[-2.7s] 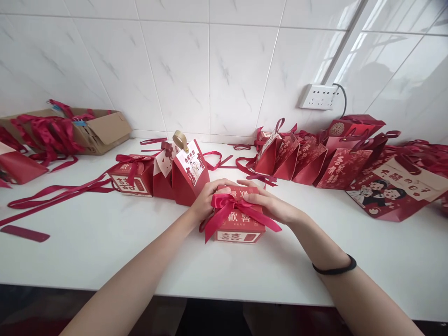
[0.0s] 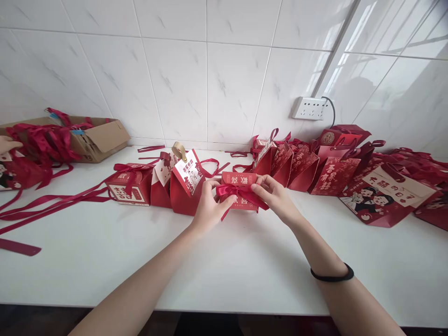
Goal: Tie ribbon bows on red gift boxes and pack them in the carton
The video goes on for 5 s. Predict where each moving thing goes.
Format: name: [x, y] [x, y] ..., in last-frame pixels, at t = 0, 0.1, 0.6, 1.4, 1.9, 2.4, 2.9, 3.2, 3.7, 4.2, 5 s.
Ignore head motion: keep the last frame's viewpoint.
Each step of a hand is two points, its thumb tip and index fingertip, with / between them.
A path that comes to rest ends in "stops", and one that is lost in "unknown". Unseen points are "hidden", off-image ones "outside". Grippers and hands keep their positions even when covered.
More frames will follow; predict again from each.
red gift box with gold characters and ribbon bow: [239, 191] [239, 192] [236, 191] [228, 192] [229, 194] [235, 196] [237, 194] [238, 194] [239, 193] [240, 194] [256, 178]
left hand: [235, 195]/[222, 188] [237, 197]/[221, 179] [239, 198]/[222, 176] [232, 187]/[213, 178] [233, 190]/[215, 178] [236, 197]/[229, 181] [226, 188]/[222, 189] [224, 186]/[220, 196] [224, 185]/[219, 198] [226, 186]/[223, 198] [211, 178]/[218, 181]
right hand: [251, 184]/[259, 190] [249, 188]/[259, 189] [249, 197]/[255, 194] [236, 219]/[245, 234] [243, 193]/[256, 203] [251, 182]/[257, 201] [253, 181]/[259, 198] [253, 179]/[259, 197] [253, 180]/[260, 196] [238, 207]/[246, 171] [279, 170]/[256, 174]

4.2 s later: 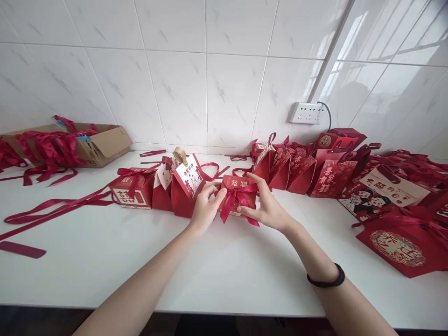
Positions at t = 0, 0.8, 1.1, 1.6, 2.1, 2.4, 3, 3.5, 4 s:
red gift box with gold characters and ribbon bow: [239, 195] [255, 180] [265, 177] [234, 197] [212, 191] [216, 177] stops
red hexagonal gift box with round gold emblem: [401, 243] [401, 243] [401, 243] [401, 243] [401, 243] [401, 243] [371, 211] [243, 197] [245, 217]
left hand: [226, 188]/[223, 200] [212, 180]/[218, 184] [217, 183]/[222, 187] [223, 203]/[226, 210] [231, 208]/[232, 214] [225, 203]/[225, 190] [233, 208]/[235, 212] [220, 192]/[225, 182] [239, 220]/[237, 190]
right hand: [238, 209]/[245, 174] [276, 172]/[254, 176] [281, 172]/[253, 174] [235, 209]/[241, 179] [234, 216]/[225, 186] [276, 181]/[275, 171] [345, 199]/[368, 189] [259, 215]/[255, 180] [271, 206]/[255, 186]

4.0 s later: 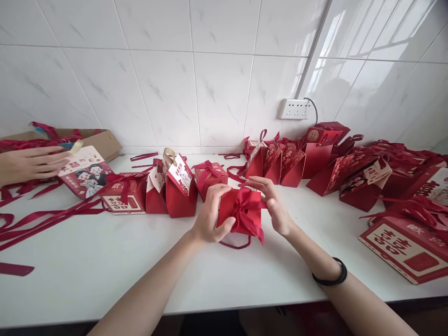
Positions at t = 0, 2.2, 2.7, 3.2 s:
red hexagonal gift box with round gold emblem: [240, 213] hidden hidden [247, 229]

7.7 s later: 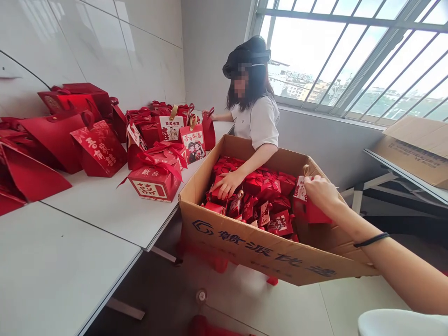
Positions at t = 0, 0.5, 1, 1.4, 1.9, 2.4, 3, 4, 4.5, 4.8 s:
red triangular gift box with white tag and gold loop: [311, 201] [291, 223] stops
right hand: [308, 187]/[304, 191] [285, 199]/[299, 198] outside/[26, 327] unknown

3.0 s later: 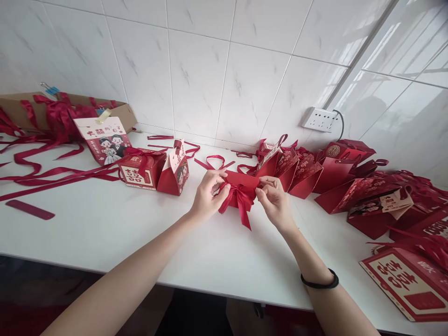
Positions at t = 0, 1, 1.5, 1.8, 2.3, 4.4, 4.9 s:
right hand: [257, 188]/[261, 201] [255, 187]/[259, 196] [254, 186]/[255, 194] [255, 185]/[260, 194] [240, 213]/[253, 171] unknown

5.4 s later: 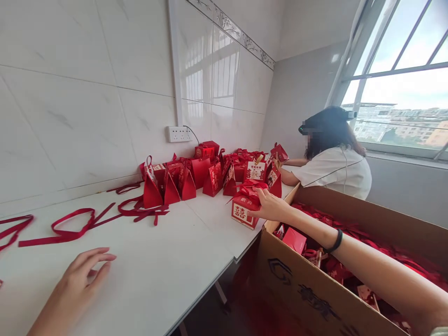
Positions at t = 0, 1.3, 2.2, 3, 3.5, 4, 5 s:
red gift box with cream double-happiness panel and bow: [247, 208] [114, 256] [112, 253] [112, 253] [111, 255] [100, 255] [110, 245]
left hand: [108, 262]/[111, 263] [91, 265]/[88, 245] [85, 264]/[81, 268] [98, 265]/[97, 256] [97, 266]/[98, 264] [81, 257]/[75, 264] [102, 256]/[84, 243]
right hand: [248, 212]/[252, 192] [113, 262]/[110, 229] [110, 259]/[107, 229] [120, 237]/[131, 237] [120, 232]/[132, 235] [95, 297]/[101, 302] [104, 272]/[122, 250]

